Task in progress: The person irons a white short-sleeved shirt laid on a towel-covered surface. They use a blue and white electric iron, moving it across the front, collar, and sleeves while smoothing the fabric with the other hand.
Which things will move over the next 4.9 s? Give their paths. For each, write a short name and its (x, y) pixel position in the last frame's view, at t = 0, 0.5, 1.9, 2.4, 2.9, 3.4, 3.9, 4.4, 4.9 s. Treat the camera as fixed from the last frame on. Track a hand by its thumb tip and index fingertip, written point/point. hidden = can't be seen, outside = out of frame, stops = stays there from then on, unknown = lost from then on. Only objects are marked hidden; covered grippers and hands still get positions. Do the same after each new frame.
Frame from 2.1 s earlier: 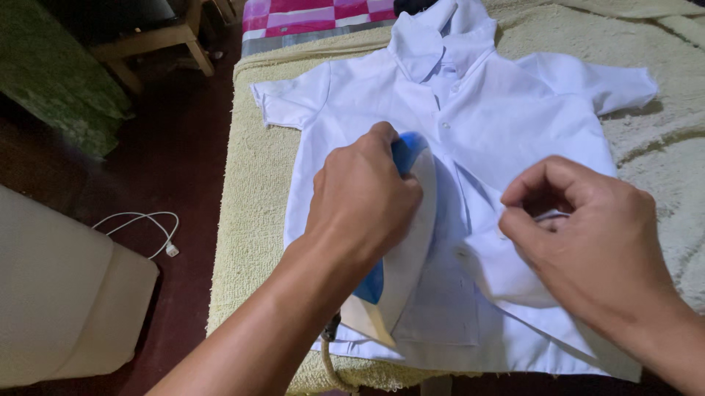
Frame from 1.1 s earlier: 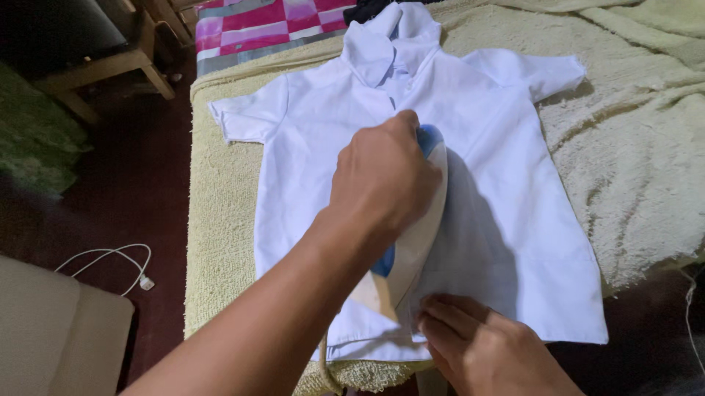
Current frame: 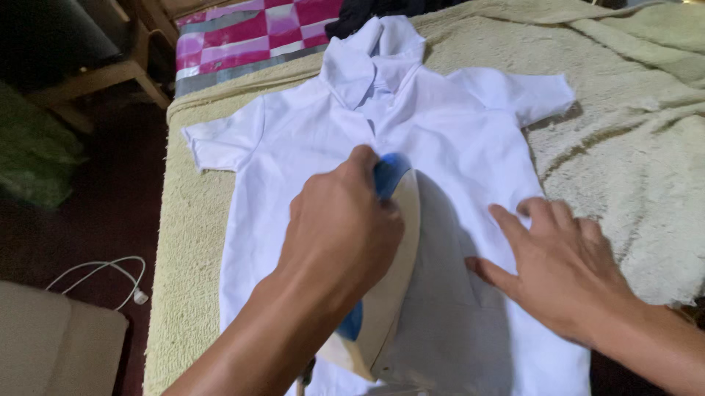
blue and white electric iron: (374, 262) (418, 183) (453, 232) (469, 237) (490, 271) (491, 295) (455, 330) (434, 288) (434, 241)
left hand: (380, 201)/(372, 174) (430, 119)/(417, 98) (475, 179)/(466, 149) (505, 178)/(486, 159) (534, 213)/(515, 187) (547, 252)/(531, 200) (490, 279)/(500, 236) (455, 234)/(460, 189) (456, 184)/(450, 156)
right hand: (480, 266)/(504, 213) (460, 242)/(462, 183) (524, 174)/(530, 177) (534, 223)/(536, 219) (551, 245)/(555, 249) (569, 266)/(563, 265) (568, 272)/(570, 270) (573, 272)/(582, 265) (580, 274)/(583, 278)

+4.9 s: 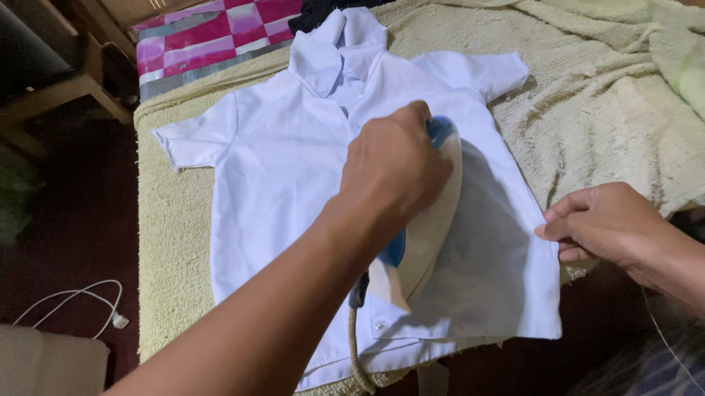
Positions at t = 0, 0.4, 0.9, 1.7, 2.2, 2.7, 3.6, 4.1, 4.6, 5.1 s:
blue and white electric iron: (416, 211) (427, 197) (426, 165) (415, 146) (414, 159) (406, 155) (420, 106) (411, 118) (421, 112) (442, 101)
left hand: (430, 155)/(422, 131) (437, 138)/(427, 121) (440, 106)/(421, 95) (419, 86)/(403, 77) (416, 106)/(401, 100) (405, 106)/(391, 98) (423, 42)/(404, 32) (418, 63)/(398, 47) (433, 57)/(414, 43) (457, 42)/(442, 33)
right hand: (550, 233)/(552, 236) (527, 210)/(535, 216) (496, 78)/(483, 76) (510, 73)/(515, 75) (387, 61)/(401, 71) (417, 86)/(417, 82) (446, 76)/(445, 74) (476, 83)/(493, 70) (492, 76)/(503, 82) (505, 86)/(510, 74)

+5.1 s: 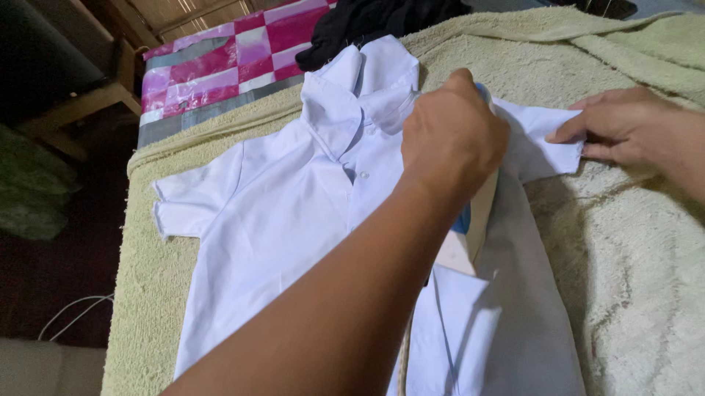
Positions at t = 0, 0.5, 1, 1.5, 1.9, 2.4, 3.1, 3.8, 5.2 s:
blue and white electric iron: (465, 181) (492, 169) (532, 166) (463, 202) (396, 223) (362, 249) (302, 286) (304, 292) (294, 248)
white short-sleeved shirt: (369, 259) (372, 260) (367, 263) (374, 257) (378, 257) (387, 252) (376, 255) (403, 240) (407, 231)
left hand: (489, 112)/(470, 93) (522, 102)/(500, 83) (572, 99)/(543, 78) (494, 126)/(474, 114) (401, 165)/(395, 137) (367, 195)/(362, 162) (291, 227)/(289, 193) (294, 237)/(286, 214) (290, 188)/(283, 173)
right hand: (555, 137)/(563, 120) (593, 137)/(599, 139) (590, 133)/(586, 134) (605, 133)/(610, 142) (598, 134)/(600, 139) (601, 148)/(591, 142) (391, 232)/(391, 181) (378, 172)/(383, 162) (382, 150)/(388, 108)

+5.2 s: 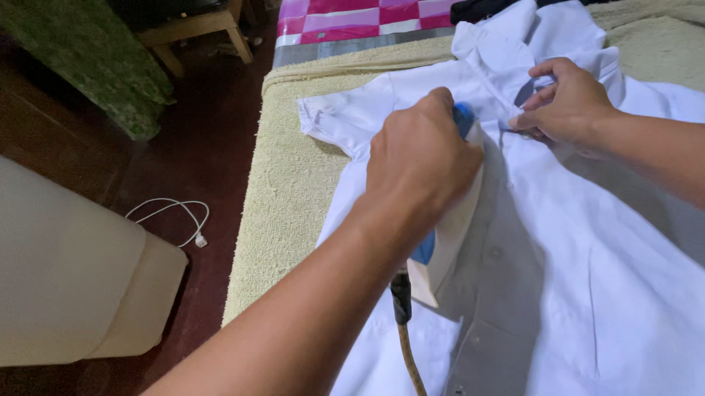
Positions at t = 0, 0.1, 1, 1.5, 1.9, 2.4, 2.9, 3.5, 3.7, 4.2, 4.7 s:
blue and white electric iron: (443, 204) (446, 208) (435, 218) (454, 274) (455, 236) (432, 252) (411, 234) (392, 252) (413, 252) (405, 218) (403, 184)
white short-sleeved shirt: (512, 218) (511, 220) (521, 231) (534, 234) (540, 224) (517, 223) (511, 235) (517, 247) stops
left hand: (466, 138)/(451, 121) (469, 148)/(456, 126) (450, 149)/(438, 114) (473, 211)/(465, 168) (477, 171)/(465, 143) (443, 188)/(434, 149) (421, 179)/(422, 139) (407, 197)/(409, 154) (428, 194)/(424, 155) (433, 150)/(414, 122) (448, 109)/(420, 108)
right hand: (513, 125)/(533, 79) (515, 116)/(534, 82) (493, 145)/(501, 151) (525, 155)/(557, 150) (564, 169)/(567, 168) (504, 152)/(503, 142) (457, 318)/(461, 304) (467, 258)/(478, 201) (480, 263)/(495, 187) stops

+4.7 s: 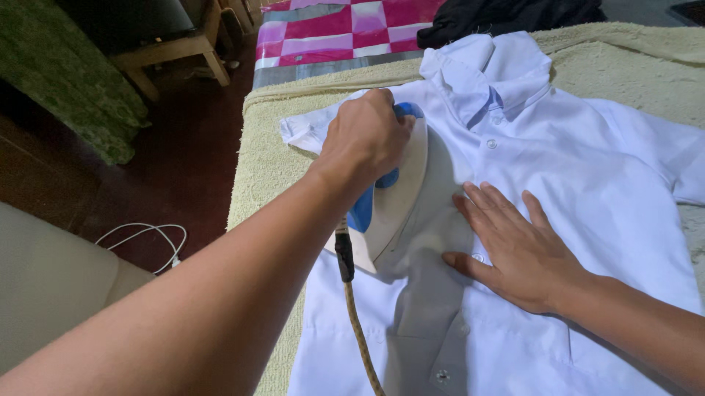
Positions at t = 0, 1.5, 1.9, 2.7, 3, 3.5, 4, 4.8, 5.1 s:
blue and white electric iron: (380, 187) (370, 267) (367, 274) (337, 264) (332, 302) (350, 323) (360, 320) (383, 374) (407, 362)
white short-sleeved shirt: (483, 236) (479, 245) (479, 259) (486, 266) (483, 265) (486, 272) (488, 266) (482, 276) (490, 276)
left hand: (414, 120)/(391, 120) (409, 197)/(389, 186) (404, 205)/(384, 195) (372, 191)/(354, 183) (367, 220)/(349, 224) (386, 247)/(364, 242) (395, 241)/(372, 231) (430, 292)/(405, 266) (457, 293)/(433, 261)
right hand: (450, 259)/(460, 191) (458, 302)/(458, 289) (461, 330)/(458, 307) (451, 347)/(458, 332) (442, 395)/(441, 375) outside/(435, 386) outside/(446, 391) outside/(475, 375) outside/(497, 380)

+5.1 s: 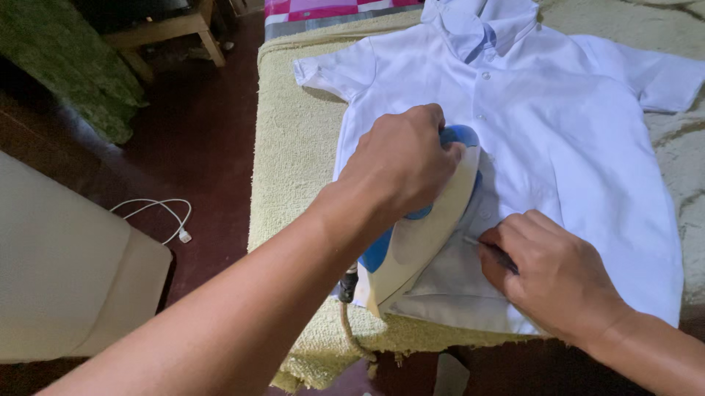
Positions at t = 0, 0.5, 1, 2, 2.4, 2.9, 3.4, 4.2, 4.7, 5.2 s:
blue and white electric iron: (419, 217) (399, 243) (348, 282) (325, 277) (395, 273) (370, 243) (358, 208) (356, 156) (368, 142) (370, 136)
left hand: (459, 145)/(438, 134) (457, 183)/(437, 167) (410, 258)/(408, 228) (376, 266)/(387, 222) (446, 264)/(456, 225) (422, 188)/(404, 174) (399, 140)/(381, 141) (381, 107)/(361, 84) (393, 87)/(376, 61) (381, 84)/(377, 68)
right hand: (476, 258)/(491, 245) (500, 247)/(509, 242) (508, 244)/(511, 235) (497, 214)/(512, 238) (497, 215)/(514, 237) (502, 254)/(511, 243) (443, 294)/(439, 283) (437, 295)/(429, 257) (443, 285)/(418, 225) (437, 298)/(416, 236)

